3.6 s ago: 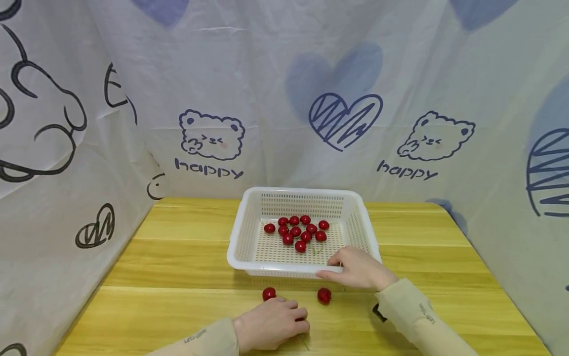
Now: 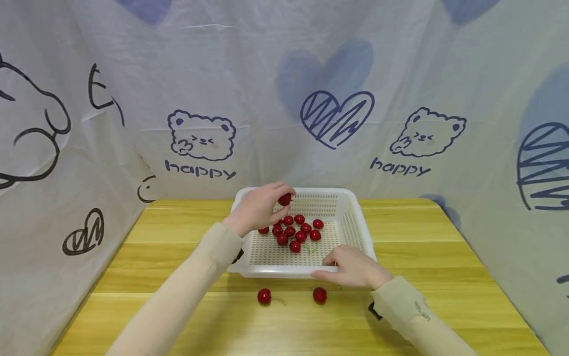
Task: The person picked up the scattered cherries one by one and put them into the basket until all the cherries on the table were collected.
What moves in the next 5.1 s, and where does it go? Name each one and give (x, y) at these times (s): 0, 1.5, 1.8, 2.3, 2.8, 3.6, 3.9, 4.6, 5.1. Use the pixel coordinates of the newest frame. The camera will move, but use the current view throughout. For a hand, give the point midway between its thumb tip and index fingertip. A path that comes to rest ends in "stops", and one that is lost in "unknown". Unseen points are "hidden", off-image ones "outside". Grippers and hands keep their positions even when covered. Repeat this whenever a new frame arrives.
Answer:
red cherry: (284, 199) (275, 211) (274, 219) (270, 239) stops
left hand: (291, 200) (280, 210) (278, 222) (275, 226) (276, 221) (287, 220) (289, 225) (293, 265) (282, 303)

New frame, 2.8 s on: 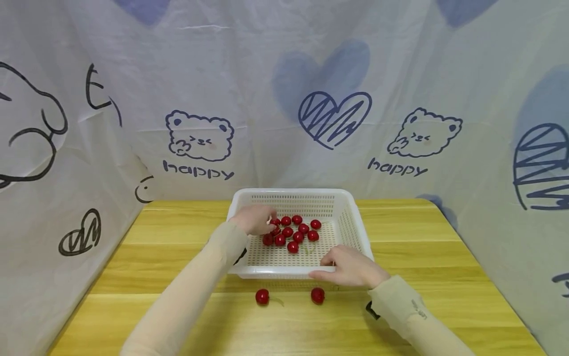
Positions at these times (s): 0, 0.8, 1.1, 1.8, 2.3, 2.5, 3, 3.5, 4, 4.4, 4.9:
left hand: (274, 221) (285, 220) (286, 225) (290, 265) (279, 303) (274, 301) (270, 297) (267, 301) (268, 303) (269, 304) (263, 307)

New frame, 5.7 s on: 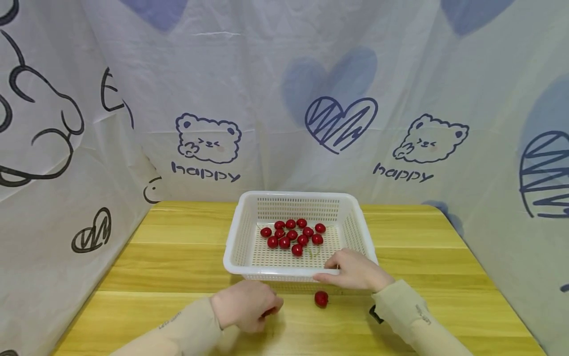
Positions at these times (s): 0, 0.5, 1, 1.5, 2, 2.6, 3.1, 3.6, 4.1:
red cherry: (269, 311) (271, 285) (270, 243) (267, 225) (270, 206) (284, 206) (287, 217) (271, 235) (253, 254)
left hand: (262, 309) (269, 286) (272, 248) (271, 230) (277, 206) (291, 206) (293, 221) (288, 227) (282, 223)

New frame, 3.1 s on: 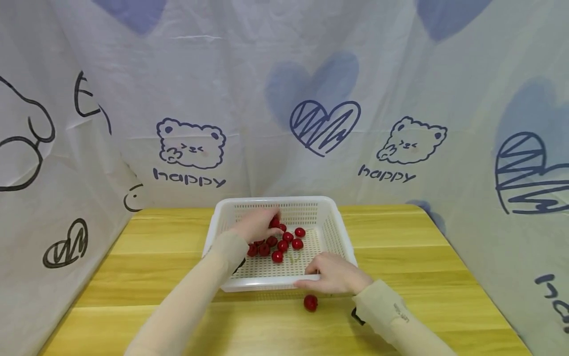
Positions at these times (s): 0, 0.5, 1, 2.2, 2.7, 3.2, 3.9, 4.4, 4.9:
red cherry: (274, 222) (257, 241) (239, 262) stops
red cherry: (310, 303) (310, 303) (310, 303) (310, 303) (310, 303) (310, 303) (310, 303) (318, 323) (322, 327)
left hand: (280, 225) (275, 231) (270, 227) (248, 265) (243, 275) (242, 274) (242, 277) stops
right hand: (301, 282) (302, 282) (300, 282) (315, 285) (302, 312) (296, 314) (297, 315) (305, 317) (314, 323)

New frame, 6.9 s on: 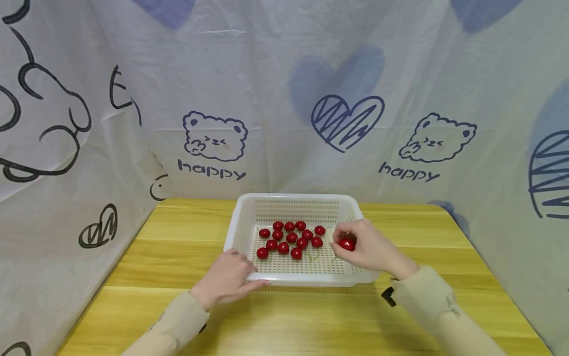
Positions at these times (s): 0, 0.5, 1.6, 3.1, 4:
red cherry: (348, 243) (336, 224) (321, 228) (318, 253) (318, 255)
right hand: (331, 244) (321, 226) (314, 233) (314, 244) (351, 226)

